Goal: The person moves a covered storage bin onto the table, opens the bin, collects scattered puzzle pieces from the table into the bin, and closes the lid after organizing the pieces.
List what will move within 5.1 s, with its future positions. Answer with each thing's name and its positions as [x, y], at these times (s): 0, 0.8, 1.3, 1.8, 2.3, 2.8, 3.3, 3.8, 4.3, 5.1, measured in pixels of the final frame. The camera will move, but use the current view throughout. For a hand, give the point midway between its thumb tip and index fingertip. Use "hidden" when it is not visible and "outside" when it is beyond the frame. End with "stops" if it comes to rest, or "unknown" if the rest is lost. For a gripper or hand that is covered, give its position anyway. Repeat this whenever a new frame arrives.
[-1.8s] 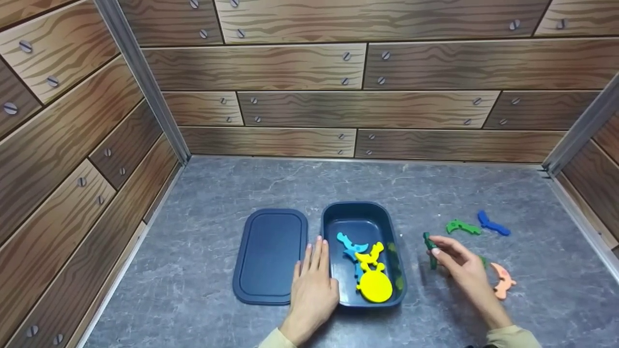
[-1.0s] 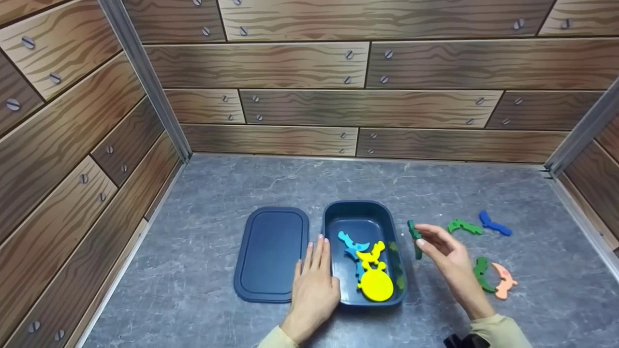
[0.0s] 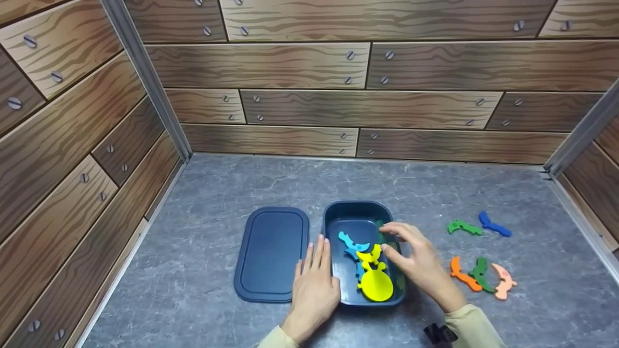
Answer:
dark green puzzle piece: [382, 238] [366, 251] [372, 250] stops
right hand: [387, 241] [372, 248] [384, 250] [404, 252] [424, 255] [438, 259] [449, 267] [453, 274] stops

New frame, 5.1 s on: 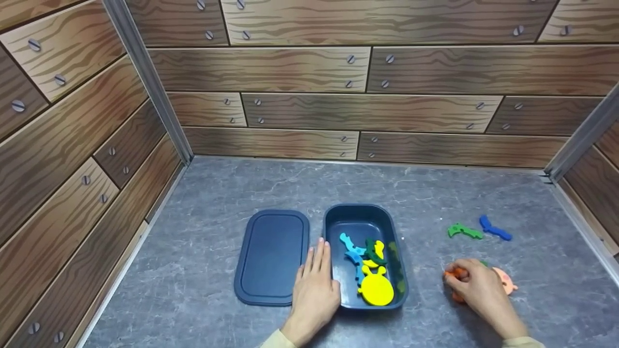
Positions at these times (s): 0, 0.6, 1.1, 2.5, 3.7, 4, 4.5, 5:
orange puzzle piece: [456, 280] [447, 279] [445, 275] [435, 257] [410, 250] [405, 248] [391, 243] [376, 242]
right hand: [449, 277] [445, 266] [446, 260] [440, 245] [413, 245] [406, 245] [394, 247] [381, 247]

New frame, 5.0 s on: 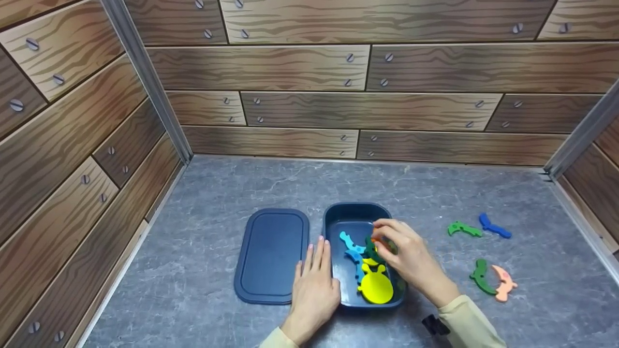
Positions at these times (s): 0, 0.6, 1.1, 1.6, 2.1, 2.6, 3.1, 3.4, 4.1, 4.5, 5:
orange puzzle piece: [375, 241] [367, 251] [353, 231] stops
right hand: [381, 246] [374, 247] [385, 247] [404, 244] [423, 242] [436, 238] [443, 236] [447, 235] [453, 234] stops

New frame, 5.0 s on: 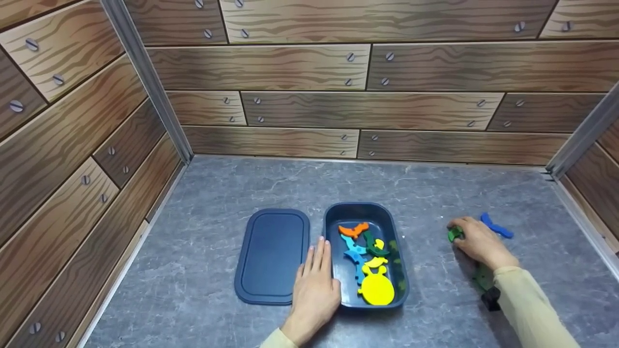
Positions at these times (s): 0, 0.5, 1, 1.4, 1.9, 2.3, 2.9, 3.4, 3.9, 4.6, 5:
bright green puzzle piece: [456, 233] [455, 235] [452, 236] [451, 237] [443, 235] [441, 239] [439, 240] [436, 235] [428, 229] [412, 222] [402, 222]
right hand: [455, 236] [454, 240] [453, 241] [451, 242] [444, 238] [441, 234] [441, 230] [442, 226] [435, 222] [422, 216] [410, 216]

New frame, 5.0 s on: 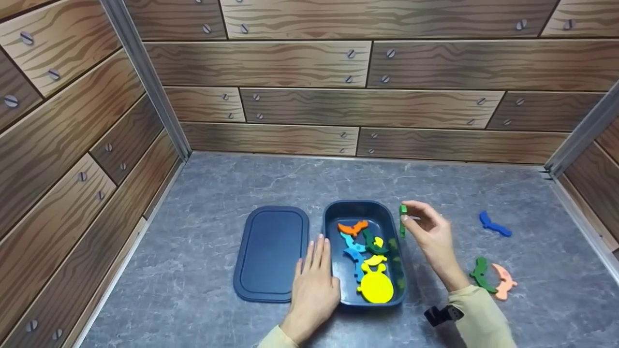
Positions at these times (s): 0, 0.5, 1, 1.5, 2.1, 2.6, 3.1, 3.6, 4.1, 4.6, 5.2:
bright green puzzle piece: [402, 220] [384, 216] [373, 221] [366, 228] [363, 236] [348, 270] stops
right hand: [410, 214] [392, 218] [382, 223] [373, 229] [367, 236] [377, 237] [399, 234] [422, 232] [438, 232] [454, 231] [469, 227]

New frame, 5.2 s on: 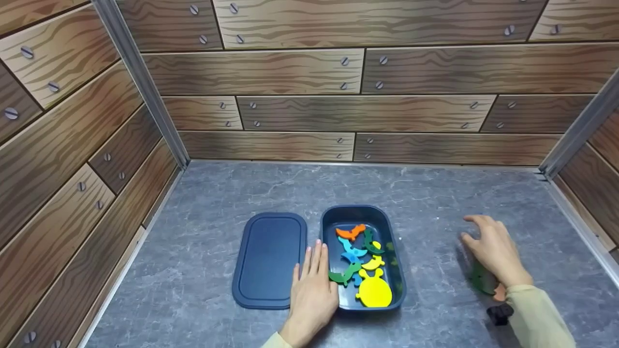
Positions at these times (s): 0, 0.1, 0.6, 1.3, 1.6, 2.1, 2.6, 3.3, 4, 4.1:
dark blue puzzle piece: [486, 226] [485, 226] [482, 225] [482, 227] [480, 230] [478, 233] [473, 233] [458, 236] [441, 241] [439, 241]
right hand: [466, 230] [469, 229] [479, 228] [479, 231] [477, 236] [476, 240] [471, 238] [459, 234] [446, 238] [443, 238]

